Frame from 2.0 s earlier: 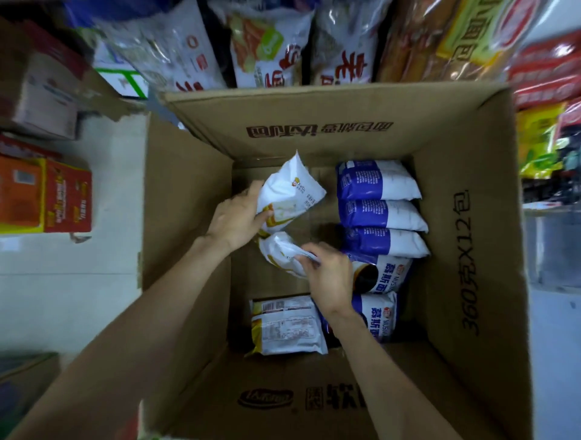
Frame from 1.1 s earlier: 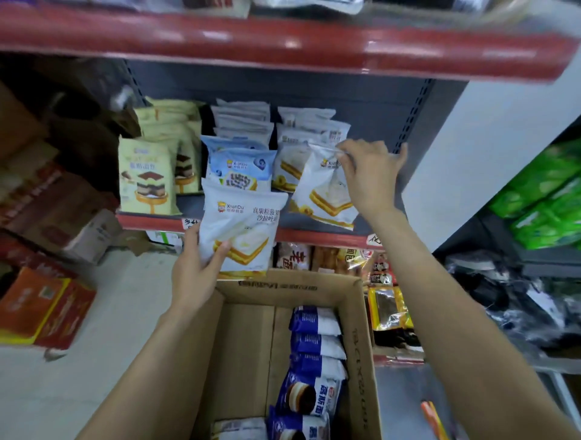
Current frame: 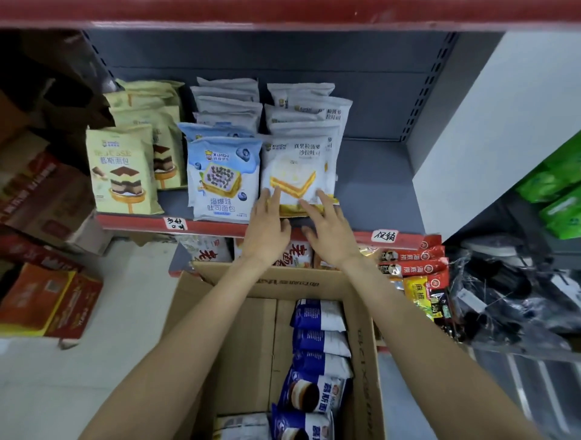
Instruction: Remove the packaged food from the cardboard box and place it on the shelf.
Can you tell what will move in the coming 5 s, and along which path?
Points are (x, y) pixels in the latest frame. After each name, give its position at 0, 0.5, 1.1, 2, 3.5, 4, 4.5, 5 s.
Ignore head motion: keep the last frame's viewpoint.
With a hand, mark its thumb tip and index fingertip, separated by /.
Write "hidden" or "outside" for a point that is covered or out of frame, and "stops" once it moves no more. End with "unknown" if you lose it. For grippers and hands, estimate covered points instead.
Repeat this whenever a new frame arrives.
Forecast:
white and yellow toast packet: (241, 427) (241, 427) outside (241, 378) (286, 266) (309, 197) (314, 176) (311, 179)
blue and white mousse bread packet: (303, 425) (303, 425) (312, 430) (287, 427) (397, 320) (459, 222) (426, 183) (401, 144)
left hand: (285, 218)/(275, 185) (223, 339)/(226, 327) outside/(239, 435) (231, 401)/(246, 379) (273, 270)/(249, 224) (300, 205)/(299, 176) (333, 196)/(310, 160) (323, 203)/(310, 170)
right hand: (306, 226)/(302, 199) (283, 356)/(276, 345) outside/(278, 433) (293, 408)/(302, 396) (406, 344)/(436, 314) (471, 235)/(491, 212) (434, 190)/(454, 176) (413, 135)/(427, 121)

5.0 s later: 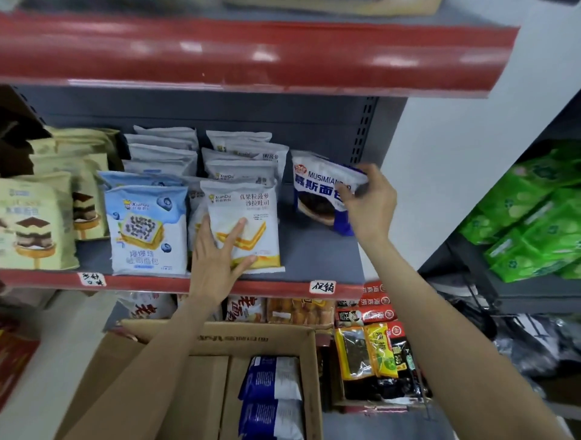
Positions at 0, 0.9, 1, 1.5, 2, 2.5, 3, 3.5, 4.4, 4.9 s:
blue and white mousse bread packet: (327, 192) (334, 154) stops
blue and white mousse bread packet: outside outside outside outside outside outside outside (161, 432) (294, 287) (337, 184)
blue and white mousse bread packet: (271, 378) (271, 378) (271, 378) (271, 378) (270, 378) (269, 381) (268, 379) outside (420, 315) (429, 264)
left hand: (255, 252)/(242, 218) (251, 266)/(249, 248) (240, 296)/(242, 283) (225, 439)/(223, 413) outside/(255, 437) outside/(240, 439) outside/(243, 429) outside/(144, 429) (285, 307)/(254, 274) (328, 193)/(304, 178)
right hand: (338, 184)/(351, 170) (318, 237)/(315, 219) (312, 283)/(306, 271) (260, 414)/(262, 383) (274, 403)/(261, 373) (261, 400)/(252, 374) (270, 385)/(251, 371) (251, 429)/(291, 386) (439, 295)/(459, 284) (446, 245)/(461, 236)

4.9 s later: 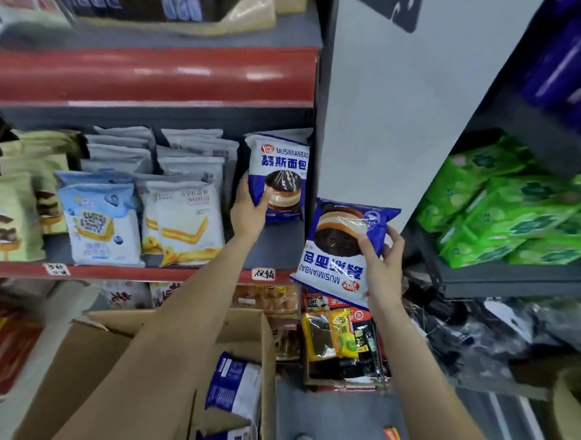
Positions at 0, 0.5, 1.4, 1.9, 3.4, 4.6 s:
blue and white mousse bread packet: (227, 435) (227, 435) (227, 435) (227, 435) outside (116, 409)
blue and white mousse bread packet: (278, 177) (273, 159) stops
blue and white mousse bread packet: (234, 385) (234, 385) (234, 385) (234, 385) (215, 368) (267, 361)
blue and white mousse bread packet: (345, 251) (325, 229) (268, 198) (240, 188) stops
left hand: (268, 187)/(249, 173) (318, 226)/(312, 162) (259, 226)/(233, 205) (162, 337)/(173, 327) outside/(206, 427) (113, 405)/(101, 377)
right hand: (363, 233)/(381, 224) (322, 225)/(341, 197) (283, 238)/(286, 207) (239, 333)/(232, 319) (214, 373)/(225, 344) (285, 406)/(302, 368)

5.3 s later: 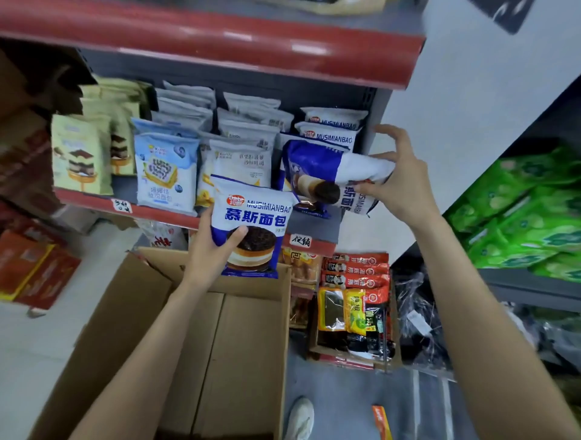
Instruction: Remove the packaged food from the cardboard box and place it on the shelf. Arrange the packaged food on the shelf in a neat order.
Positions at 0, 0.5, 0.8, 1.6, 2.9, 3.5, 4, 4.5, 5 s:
blue and white mousse bread packet: (251, 228) (252, 224) (254, 213) (304, 198) (301, 189) stops
blue and white mousse bread packet: (334, 177) (326, 189) (315, 182) (327, 167) stops
left hand: (244, 227)/(226, 205) (247, 224)/(228, 204) (249, 213)/(228, 193) (297, 200)/(279, 187) outside outside outside outside outside
right hand: (357, 188)/(374, 131) (325, 176)/(321, 156) (313, 182)/(315, 148) (316, 216)/(337, 185) outside outside outside outside outside

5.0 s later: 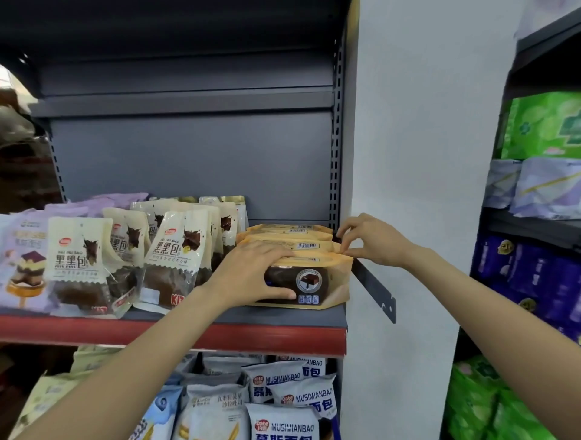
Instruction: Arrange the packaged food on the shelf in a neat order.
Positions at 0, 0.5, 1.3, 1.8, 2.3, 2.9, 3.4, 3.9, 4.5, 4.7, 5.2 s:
cream chocolate bread pouch: (174, 259) (174, 259) (174, 259) (174, 259) (174, 259) (174, 259) (179, 261) (183, 259) (199, 259) (195, 259) (194, 262)
cream chocolate bread pouch: (226, 224) (226, 224) (226, 224) (226, 224) (226, 224) (226, 224) (228, 234) (233, 230) (229, 206) (226, 201) (236, 210)
left hand: (298, 294)/(295, 252) (300, 275)/(297, 248) (304, 276)/(294, 248) (298, 277)/(289, 238) (300, 286)/(298, 234) (298, 279)/(295, 232) (187, 291)/(171, 242) (204, 288)/(180, 236) (204, 263)/(185, 227) (190, 225)/(185, 203) (213, 217)/(215, 209)
right hand: (341, 251)/(339, 254) (327, 236)/(322, 234) (310, 215)/(304, 214) (273, 230)/(270, 231) (289, 226)/(286, 230) (306, 224)/(290, 213) (229, 221)/(224, 210) (230, 216)/(226, 209) (238, 208)/(236, 201) (241, 202)/(240, 197) (240, 205)/(239, 205)

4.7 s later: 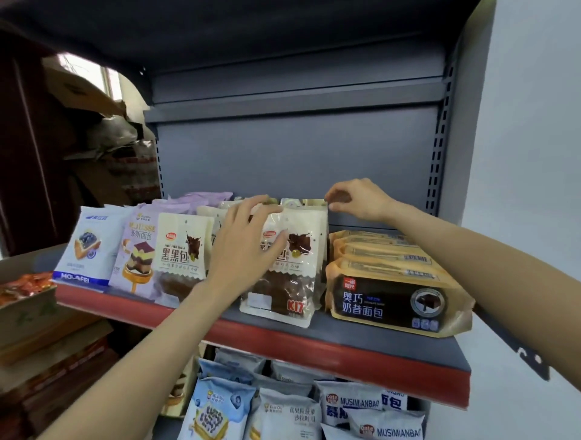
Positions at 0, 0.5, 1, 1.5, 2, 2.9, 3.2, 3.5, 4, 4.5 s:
cream chocolate bread pouch: (286, 265) (281, 268) (283, 271) (283, 269) (288, 264) (296, 259) (301, 260) (283, 263) stops
cream chocolate bread pouch: (309, 204) (317, 213) (316, 212) (315, 208) (312, 209) (293, 209) stops
left hand: (284, 229)/(279, 206) (303, 221)/(304, 213) (306, 223)/(303, 213) (304, 234)/(299, 200) (306, 283)/(302, 228) (292, 292)/(269, 228) (295, 297)/(266, 226) (260, 310)/(257, 256) (135, 306)/(146, 269) (163, 260)/(186, 219)
right hand: (328, 206)/(326, 200) (325, 209)/(323, 209) (326, 202)/(321, 199) (330, 203)/(330, 194) (326, 209)/(327, 213) (304, 282)/(321, 219) (311, 291)/(332, 225) (282, 289)/(297, 238) (190, 311)/(208, 268) (188, 237)/(202, 207)

